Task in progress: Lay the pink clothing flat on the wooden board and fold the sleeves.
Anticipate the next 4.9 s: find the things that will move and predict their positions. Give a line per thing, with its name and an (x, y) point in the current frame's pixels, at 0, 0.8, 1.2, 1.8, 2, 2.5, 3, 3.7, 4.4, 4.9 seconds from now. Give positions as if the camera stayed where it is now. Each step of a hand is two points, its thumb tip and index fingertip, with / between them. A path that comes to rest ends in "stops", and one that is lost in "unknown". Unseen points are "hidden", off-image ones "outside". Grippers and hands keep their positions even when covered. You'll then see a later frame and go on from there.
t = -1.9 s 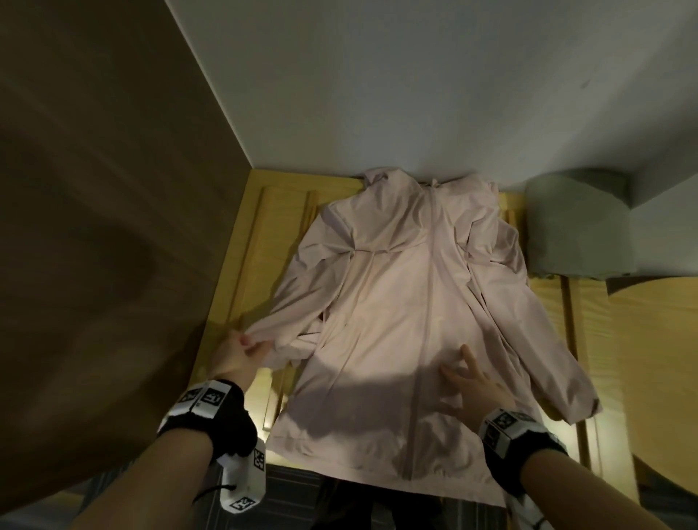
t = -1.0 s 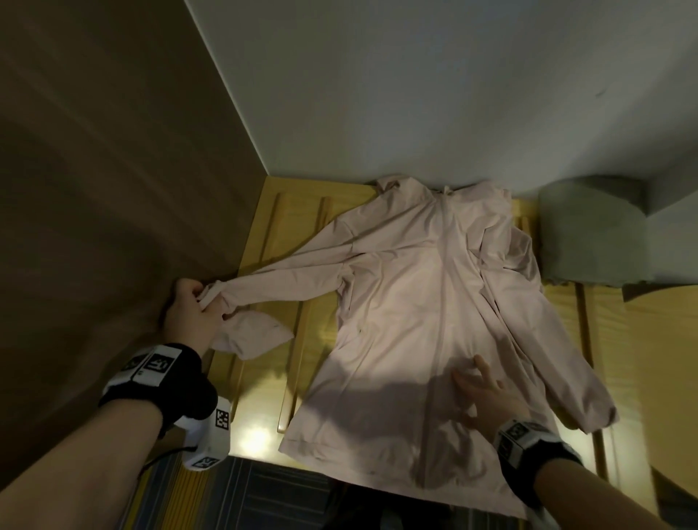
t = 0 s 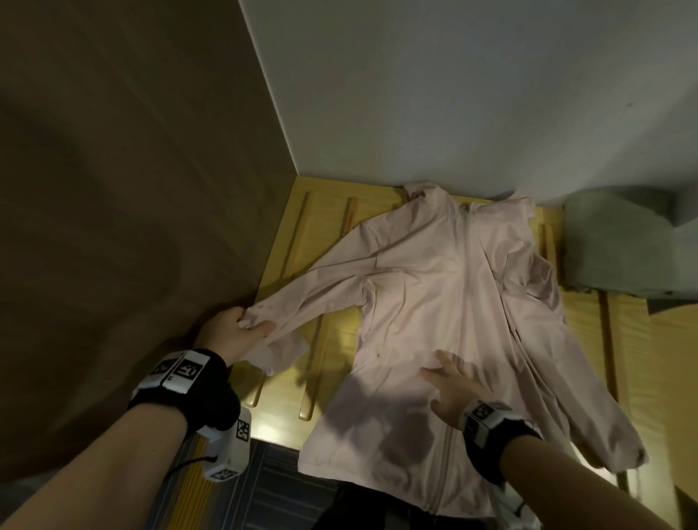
pink zip-up hooded jacket: (454, 333) (440, 335) (442, 332) (448, 341) (451, 339) (469, 345) (460, 339) (460, 339) (460, 340) (455, 342)
left hand: (271, 323)/(256, 324) (248, 286)/(251, 308) (327, 311)/(323, 316) (339, 341)/(339, 336) (383, 325)/(376, 320) (452, 353)/(486, 314) (389, 367)/(384, 348) (371, 357)/(366, 324) (385, 358)/(373, 332) (341, 345)/(327, 325)
right hand: (432, 399)/(419, 366) (375, 355)/(368, 342) (326, 313)/(316, 304) (420, 289)/(412, 286) (418, 311)/(404, 290) (473, 322)/(459, 323) (539, 334)/(544, 343) (539, 333)/(547, 337) (535, 335)/(552, 345) (563, 324)/(558, 326)

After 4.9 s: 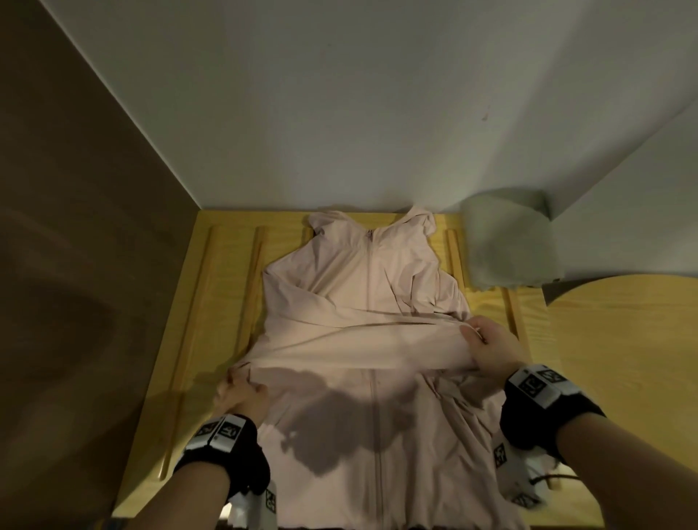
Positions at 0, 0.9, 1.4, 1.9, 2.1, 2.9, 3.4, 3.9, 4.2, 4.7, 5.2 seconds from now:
pink zip-up hooded jacket: (371, 363) (372, 355) (371, 354) (373, 351) (372, 349) (374, 343) (373, 340) (372, 341) (371, 339) (362, 338) (369, 345)
left hand: (256, 387)/(242, 367) (302, 379)/(314, 341) (312, 335)/(305, 327) (297, 300)/(303, 278) (294, 291)/(292, 292) (268, 245)/(256, 261) (270, 245)/(254, 238) (281, 297)/(257, 286) (266, 299)/(261, 295) (273, 298)/(271, 282) (374, 342)/(394, 300)
right hand: (463, 327)/(462, 329) (481, 312)/(473, 311) (477, 339)/(464, 319) (486, 340)/(477, 338) (494, 335)/(482, 331) (513, 328)/(503, 328) (523, 295)/(528, 305) (517, 296)/(519, 285) (467, 266)/(465, 255) (350, 279)/(348, 260) (454, 338)/(459, 329)

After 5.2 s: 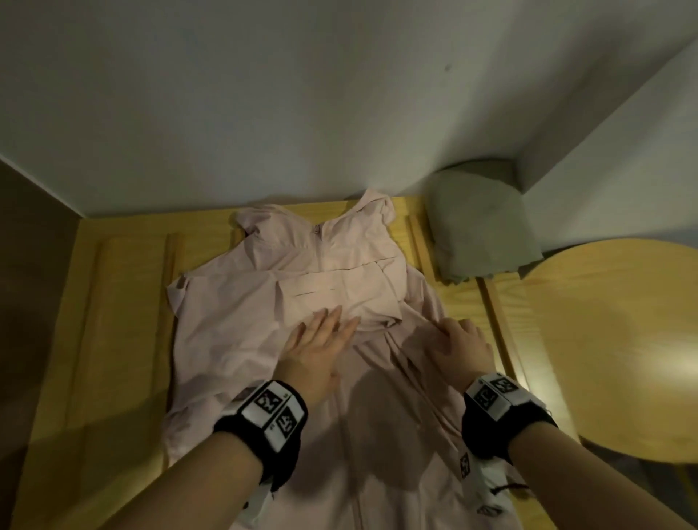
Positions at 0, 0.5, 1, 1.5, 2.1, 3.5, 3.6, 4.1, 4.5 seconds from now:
pink zip-up hooded jacket: (333, 366) (335, 368) (332, 378) (328, 380) (341, 384) (345, 387) (341, 385) (338, 377) (350, 394)
left hand: (338, 366)/(357, 310) (337, 385)/(364, 320) (345, 395)/(366, 334) (363, 384)/(365, 329) (365, 388)/(365, 330) (370, 387)/(364, 339) (374, 383)/(363, 337) (482, 408)/(485, 354) (526, 398)/(507, 342)
right hand: (433, 345)/(436, 332) (540, 306)/(537, 304) (548, 342)/(571, 342) (589, 322)/(589, 318) (602, 326)/(601, 338) (667, 343)/outside (669, 349)/outside (671, 361)/(659, 373) (645, 375)/(660, 376)

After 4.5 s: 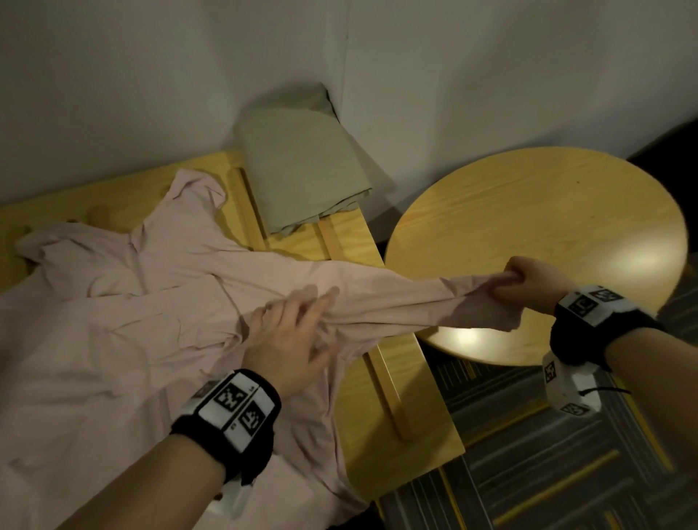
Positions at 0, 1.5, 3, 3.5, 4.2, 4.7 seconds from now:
pink zip-up hooded jacket: (183, 382) (192, 383) (202, 380) (192, 377) (193, 374) (198, 371)
left hand: (345, 343)/(332, 288) (333, 345)/(321, 268) (333, 344)/(325, 266) stops
right hand: (492, 288)/(505, 286) (435, 307)/(446, 314) (423, 333)/(436, 337) (482, 333)/(496, 321) (543, 302)/(543, 277) (573, 285)/(596, 258)

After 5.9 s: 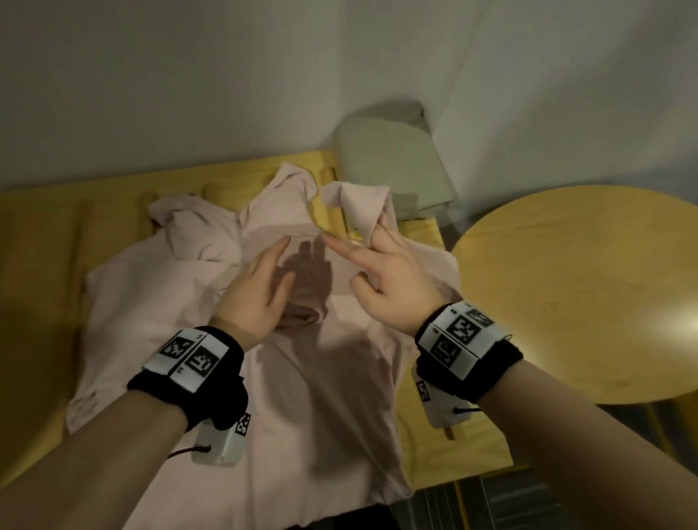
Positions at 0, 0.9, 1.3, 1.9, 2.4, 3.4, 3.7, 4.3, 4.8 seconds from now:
pink zip-up hooded jacket: (251, 344) (242, 340) (245, 343) (244, 348) (239, 347) (230, 353) (218, 355) (248, 354) (251, 350)
left hand: (291, 273)/(286, 233) (227, 319)/(200, 307) (193, 308)/(180, 299) (55, 344)/(66, 360) (29, 335)/(50, 363) (9, 348)/(6, 353) (51, 317)/(37, 307) (111, 330)/(97, 315) (150, 250)/(141, 235)
right hand: (355, 271)/(327, 238) (235, 349)/(235, 336) (309, 319)/(310, 310) (261, 343)/(251, 316) (251, 350)/(254, 318) (227, 342)/(249, 317) (228, 343)/(248, 316) (277, 298)/(280, 292) (329, 246)/(336, 228)

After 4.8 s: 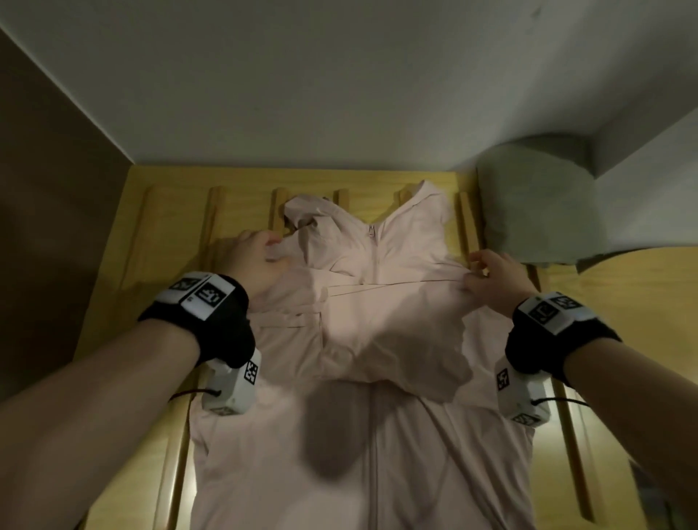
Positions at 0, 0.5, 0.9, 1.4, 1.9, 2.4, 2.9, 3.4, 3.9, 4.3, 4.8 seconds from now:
left hand: (289, 252)/(276, 234) (336, 222)/(312, 238) (332, 216)/(338, 223) (351, 210)/(339, 192) (353, 177)/(346, 156) (322, 247)/(311, 221) (338, 245)/(305, 250) (325, 194)/(320, 174) (342, 161)/(340, 152) (355, 284)/(368, 257) (354, 327)/(357, 312)
right hand: (465, 277)/(469, 258) (421, 235)/(431, 237) (420, 226)/(419, 234) (410, 208)/(438, 163) (417, 177)/(427, 157) (433, 247)/(440, 217) (433, 254)/(439, 266) (448, 211)/(459, 202) (414, 248)/(421, 228) (441, 275)/(463, 275) (407, 332)/(403, 321)

